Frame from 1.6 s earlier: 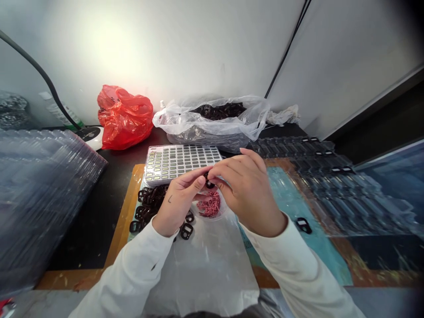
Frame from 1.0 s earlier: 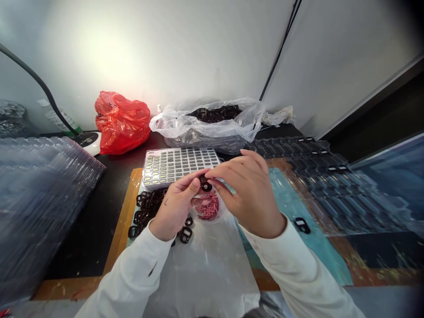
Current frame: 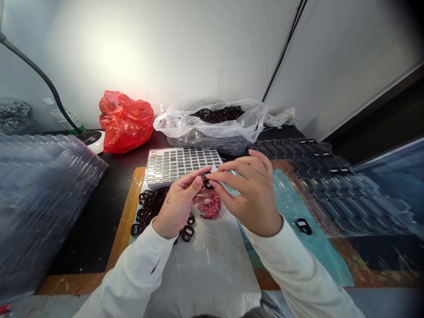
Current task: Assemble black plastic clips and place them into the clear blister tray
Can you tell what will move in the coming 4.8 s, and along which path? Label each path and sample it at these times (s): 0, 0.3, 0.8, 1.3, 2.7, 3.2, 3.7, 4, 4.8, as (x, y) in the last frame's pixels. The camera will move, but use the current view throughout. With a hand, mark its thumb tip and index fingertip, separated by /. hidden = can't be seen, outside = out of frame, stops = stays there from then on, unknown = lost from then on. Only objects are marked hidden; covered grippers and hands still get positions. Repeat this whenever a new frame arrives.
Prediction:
right hand: (213, 177)/(209, 179) (213, 177)/(212, 182) (220, 176)/(216, 184) (221, 174)/(215, 181) (218, 177)/(214, 183) (222, 175)/(221, 178) (218, 180)/(217, 183) (215, 179)/(215, 184) (218, 177)/(221, 184)

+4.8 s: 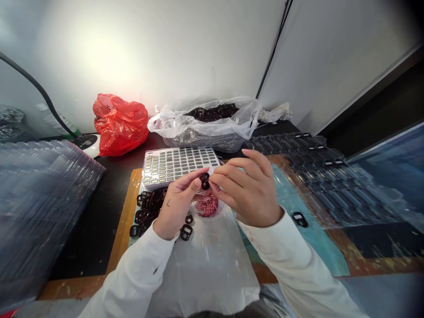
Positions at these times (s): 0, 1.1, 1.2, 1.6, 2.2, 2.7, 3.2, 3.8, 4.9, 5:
right hand: (212, 175)/(215, 182) (212, 177)/(212, 184) (212, 177)/(212, 183) (213, 177)/(211, 177) (208, 180)/(207, 168) (209, 178)/(209, 170) (212, 179)/(210, 170) (207, 176)/(209, 173) (220, 168)/(218, 170) (223, 168)/(221, 165)

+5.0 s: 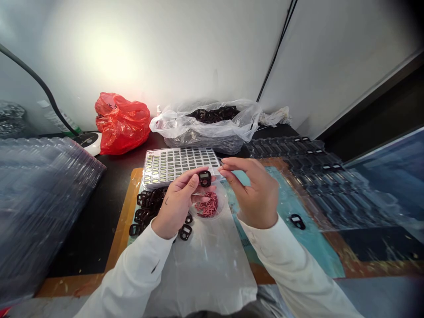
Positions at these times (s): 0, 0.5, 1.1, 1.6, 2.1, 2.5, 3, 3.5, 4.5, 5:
black plastic clip: (205, 179) (207, 181) (207, 183) (198, 184) (197, 190) (196, 192) (197, 176) (200, 173) (190, 180) (186, 184)
small silvery rectangular insert: hidden hidden hidden hidden hidden (196, 187) hidden hidden (209, 172) (199, 179)
left hand: (200, 173)/(207, 168) (202, 178)/(208, 169) (202, 178)/(207, 172) (199, 174)/(188, 180) (198, 176)/(187, 186) (186, 184)/(200, 182) (194, 171)/(204, 166) (198, 171)/(198, 164) unknown
right hand: (224, 169)/(222, 166) (226, 173)/(220, 177) (226, 180)/(215, 184) (205, 182)/(206, 183) (198, 190)/(199, 189) (201, 194)/(199, 193) (207, 187)/(195, 185) (199, 183)/(196, 182) (217, 170)/(221, 174) (211, 174)/(216, 179)

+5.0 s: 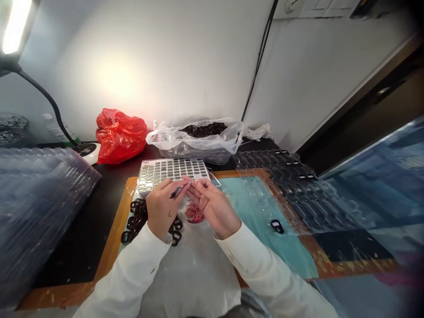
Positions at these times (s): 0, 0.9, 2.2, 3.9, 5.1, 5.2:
black plastic clip: (176, 191) (173, 190) (174, 193) (189, 199) (184, 195) (185, 194)
left hand: (186, 186)/(186, 184) (191, 186)/(187, 188) (190, 190)/(190, 182) (186, 188)/(187, 193) (176, 183)/(189, 188) (181, 184)/(190, 186)
right hand: (196, 181)/(202, 186) (202, 179)/(203, 189) (194, 185)/(194, 187) (195, 187)/(194, 191) (188, 190)/(190, 195) (189, 189)/(191, 195)

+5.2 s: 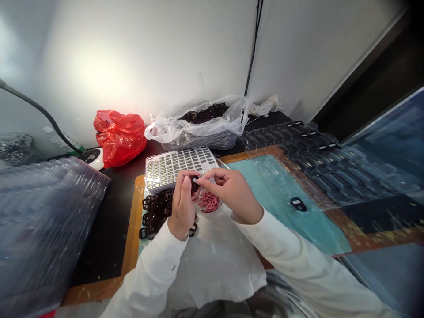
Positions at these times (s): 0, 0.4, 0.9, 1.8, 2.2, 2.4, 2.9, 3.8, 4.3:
black plastic clip: (194, 185) (197, 183) (199, 182) stops
left hand: (188, 175)/(198, 176) (192, 176)/(199, 175) (195, 177)/(201, 174) (196, 175)/(199, 171) (197, 175)/(199, 171) (198, 175)/(200, 171) (198, 175)/(200, 171) (195, 172)/(197, 170) (198, 174)/(192, 173)
right hand: (197, 180)/(200, 185) (201, 177)/(202, 183) (204, 176)/(208, 181) (205, 173)/(206, 174) (205, 172)/(207, 176) (205, 172)/(207, 176) (206, 173)/(207, 177) (207, 172)/(203, 173) (211, 173)/(200, 165)

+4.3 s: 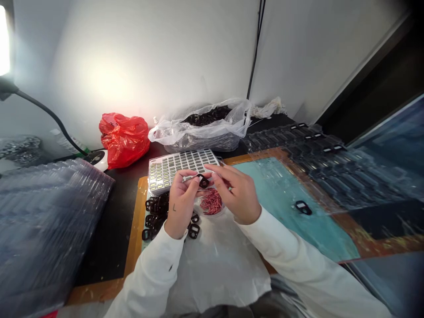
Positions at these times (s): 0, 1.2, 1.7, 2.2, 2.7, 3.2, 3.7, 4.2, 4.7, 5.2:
black plastic clip: (203, 182) (209, 182) (209, 183) (201, 192) (200, 188) (200, 184) (199, 181) (202, 180) stops
left hand: (202, 176)/(195, 174) (206, 180)/(208, 169) (206, 179)/(209, 173) (204, 176)/(209, 182) (204, 177)/(204, 185) (199, 175)/(203, 179) (197, 176)/(201, 169) (198, 174)/(204, 168) stops
right hand: (214, 174)/(203, 167) (216, 173)/(206, 165) (211, 174)/(206, 165) (209, 175)/(203, 166) (206, 178)/(200, 167) (208, 177)/(209, 179) (204, 182)/(201, 185) (209, 178)/(205, 180) stops

